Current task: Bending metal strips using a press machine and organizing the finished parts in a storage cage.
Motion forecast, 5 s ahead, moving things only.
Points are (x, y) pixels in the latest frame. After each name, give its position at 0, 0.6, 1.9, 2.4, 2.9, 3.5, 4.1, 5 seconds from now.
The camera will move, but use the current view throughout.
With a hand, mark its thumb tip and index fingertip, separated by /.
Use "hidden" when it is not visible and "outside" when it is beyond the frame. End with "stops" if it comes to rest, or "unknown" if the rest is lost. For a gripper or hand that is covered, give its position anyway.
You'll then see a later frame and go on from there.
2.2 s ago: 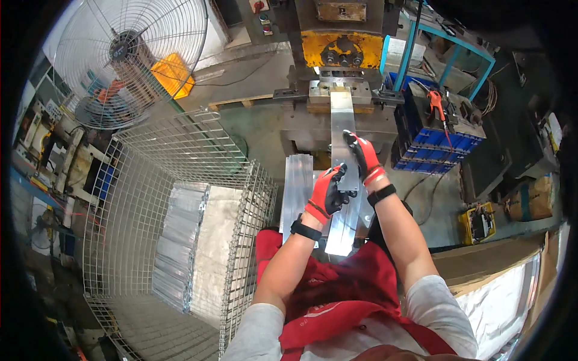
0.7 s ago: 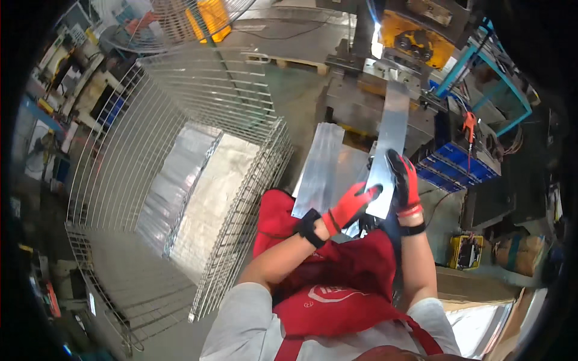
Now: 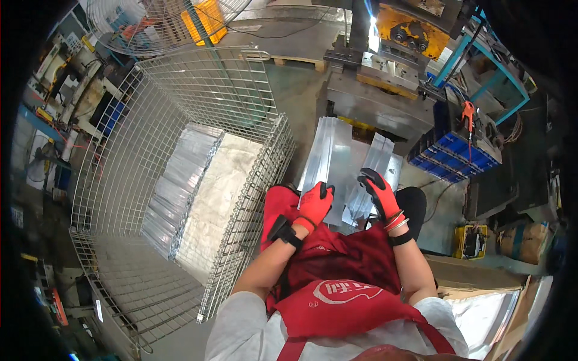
flat silver metal strip: (368, 178) (368, 178) (385, 143) (385, 120) stops
left hand: (331, 190)/(324, 194) (343, 193)/(328, 183) (366, 193)/(372, 180) (375, 149)/(379, 152) (377, 145)/(378, 154) (380, 140)/(382, 145) stops
right hand: (367, 181)/(363, 171) (398, 182)/(397, 173) (392, 156)/(391, 151) (391, 130)/(386, 129) (389, 125)/(389, 137) (391, 120)/(387, 128) (390, 120)/(391, 131) (390, 121)/(387, 129)

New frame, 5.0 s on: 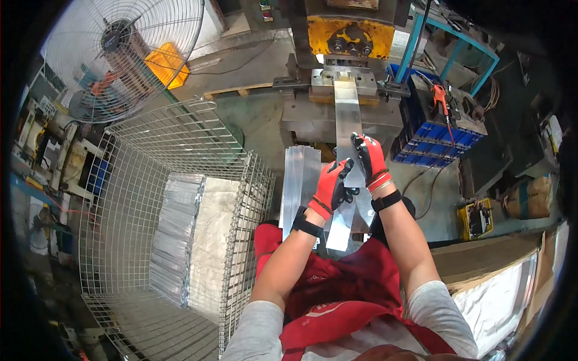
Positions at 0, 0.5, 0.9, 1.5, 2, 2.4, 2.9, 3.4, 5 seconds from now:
flat silver metal strip: (350, 132) (346, 165) (326, 213) (347, 142) (349, 132) (349, 131) (350, 131) (349, 132) (313, 186)
left hand: (347, 164)/(351, 164) (332, 222)/(330, 214) (298, 220)/(291, 196) (341, 181)/(358, 188) (346, 163)/(359, 169) (346, 163)/(359, 169) (347, 163)/(357, 170) (344, 165)/(357, 168) (329, 234)/(301, 224)
right hand: (355, 136)/(354, 145) (358, 186)/(379, 154) (365, 210)/(361, 198) (358, 133)/(361, 141) (355, 140)/(349, 137) (354, 138)/(348, 139) (356, 138)/(348, 138) (357, 138)/(348, 136) (380, 197)/(360, 190)

